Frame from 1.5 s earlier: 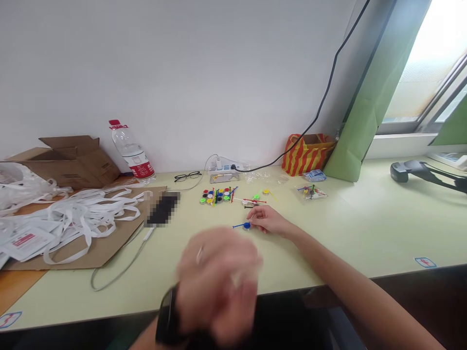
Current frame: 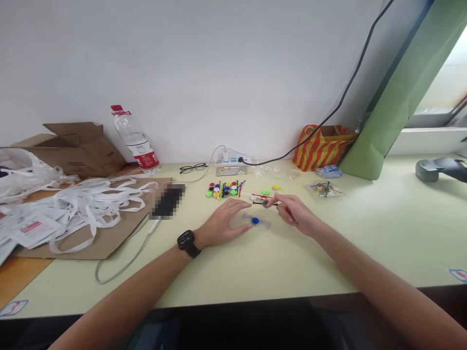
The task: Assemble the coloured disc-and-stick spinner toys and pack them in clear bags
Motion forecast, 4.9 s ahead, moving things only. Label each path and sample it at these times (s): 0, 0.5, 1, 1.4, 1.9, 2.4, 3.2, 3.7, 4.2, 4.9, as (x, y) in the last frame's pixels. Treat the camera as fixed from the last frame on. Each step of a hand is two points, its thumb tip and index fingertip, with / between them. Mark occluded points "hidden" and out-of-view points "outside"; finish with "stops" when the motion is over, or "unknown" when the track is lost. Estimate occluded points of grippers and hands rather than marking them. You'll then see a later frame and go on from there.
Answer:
yellow spinner disc: (276, 188) (276, 188) (276, 188) (276, 188) (276, 188) (276, 188) (289, 198) (287, 221) (261, 250) (261, 250)
yellow spinner stick: (282, 190) (283, 189) (284, 191) hidden hidden hidden (295, 198) (293, 219) (267, 237) (262, 219)
left hand: (251, 227)/(256, 207) (240, 213)/(235, 221) (240, 212)/(235, 219) (239, 212)/(235, 218) (239, 214)/(236, 218) stops
right hand: (275, 194)/(268, 208) (290, 195)/(284, 190) (289, 196)/(285, 193) (294, 192)/(292, 192) (293, 195)/(285, 194) (293, 196)/(284, 195) (310, 198)/(302, 202) (308, 214)/(305, 220) (280, 232)/(280, 239) (273, 220)/(269, 221)

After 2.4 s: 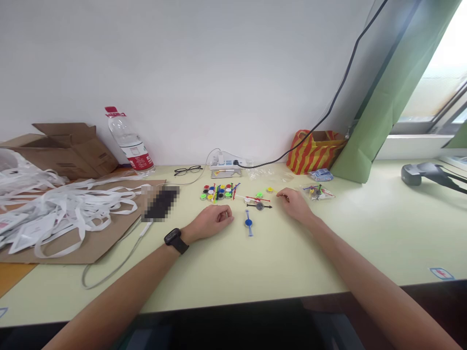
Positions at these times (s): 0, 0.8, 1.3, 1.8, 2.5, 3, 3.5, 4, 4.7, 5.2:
blue spinner: (248, 223) (248, 223) (248, 223) (248, 223) (248, 221) (257, 205) stops
yellow spinner disc: (269, 190) (282, 200) (279, 223) (253, 252) (253, 252) (253, 252) (244, 229) (245, 228) (245, 224) (245, 227)
yellow spinner stick: hidden (288, 200) (284, 221) (258, 238) (254, 221) (257, 208) (259, 207) (238, 226) (243, 222) (245, 226)
left hand: (233, 218)/(230, 221) (233, 219)/(230, 221) (233, 219)/(230, 221) (233, 219)/(230, 222) (233, 219)/(231, 221) (238, 222)/(235, 223) (250, 239)/(253, 227) (251, 233)/(250, 218) (249, 229)/(247, 227) (241, 218)/(239, 213)
right hand: (286, 199)/(277, 198) (302, 201)/(295, 205) (299, 216)/(297, 222) (272, 234)/(272, 241) (265, 222)/(262, 223) (270, 210)/(266, 210) (263, 210)/(262, 209) (248, 222)/(247, 222) (248, 220)/(253, 220) (257, 207)/(258, 214)

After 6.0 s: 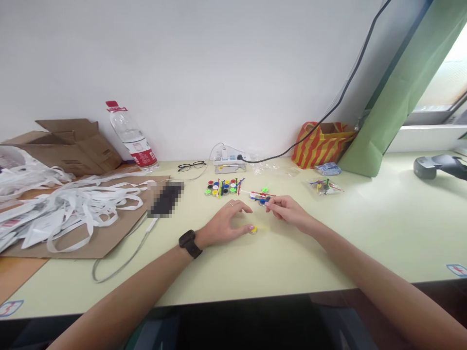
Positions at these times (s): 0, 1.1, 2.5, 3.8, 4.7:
blue spinner: (263, 201) (263, 202) (273, 211) (266, 219) (267, 221)
yellow spinner disc: (253, 229) (250, 216) (256, 212) (244, 217) (244, 219)
yellow spinner stick: (255, 228) (250, 215) (256, 212) (243, 219) (243, 219)
green spinner: (265, 191) (265, 191) (262, 194) (252, 216) (252, 218)
red spinner: (262, 194) (262, 194) (267, 205) (262, 217) (261, 219)
black spinner: hidden (269, 200) (276, 211) (269, 216) (270, 218)
left hand: (253, 229)/(254, 216) (248, 219)/(252, 219) (252, 227)/(257, 218) (253, 225)/(258, 214) (255, 223)/(260, 219)
right hand: (265, 204)/(268, 214) (263, 211)/(264, 186) (268, 200)/(261, 198) (263, 207)/(255, 194) (263, 201)/(259, 205)

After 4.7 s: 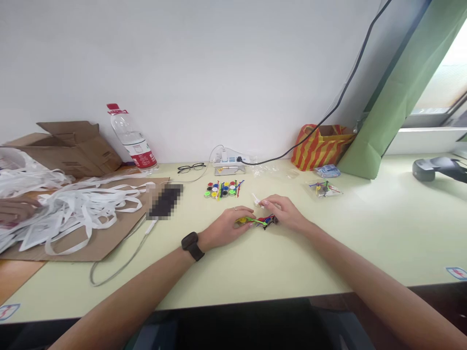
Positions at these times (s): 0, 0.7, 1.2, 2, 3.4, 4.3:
white spinner: (257, 201) (258, 213) stops
clear plastic bag: (290, 175) (290, 175) (290, 175) (290, 175) (289, 175) (248, 216)
left hand: (254, 225)/(259, 221) (252, 227)/(258, 216) (252, 225)/(258, 219) (251, 226)/(258, 219) (245, 216)/(250, 204) (246, 197)/(244, 203)
right hand: (262, 203)/(258, 207) (267, 211)/(262, 211) (280, 225)/(280, 223) (274, 226)/(281, 224) (287, 183)/(284, 178) (254, 202)/(252, 191)

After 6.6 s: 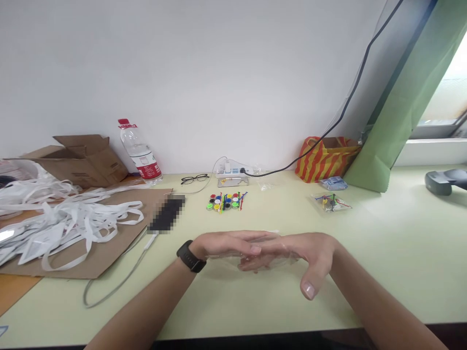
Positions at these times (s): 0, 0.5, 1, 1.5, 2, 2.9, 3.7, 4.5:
white spinner: (263, 234) (263, 234) (263, 234) (263, 234) (263, 234) (283, 192) (283, 198) (279, 202)
clear plastic bag: (252, 255) (250, 271) (249, 275) (257, 256) (250, 213) (247, 212) (251, 216) (254, 218)
left hand: (262, 255)/(284, 241) (275, 262)/(292, 265) (267, 268)/(273, 261) (258, 268)/(281, 238) (244, 229)/(257, 201) (253, 228)/(247, 196) (257, 236)/(250, 203) (259, 239)/(252, 208)
right hand: (315, 315)/(241, 254) (299, 273)/(243, 278) (239, 282)/(226, 261) unknown

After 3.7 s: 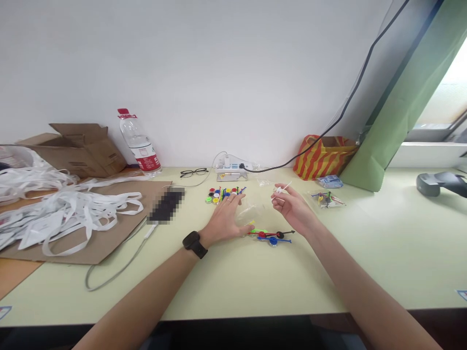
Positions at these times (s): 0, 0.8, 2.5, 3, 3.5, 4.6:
green spinner: (254, 231) (254, 231) (253, 228) (278, 184) (277, 193) (282, 134)
white spinner: (281, 192) (278, 196) hidden (237, 211) (239, 212) (267, 197)
clear plastic bag: (250, 209) (252, 211) hidden (239, 200) (243, 200) (265, 184)
right hand: (276, 193)/(277, 187) (275, 195)/(272, 192) (255, 231)/(254, 229) (284, 194)/(279, 183) (274, 201)/(275, 189) (279, 135)/(281, 138)

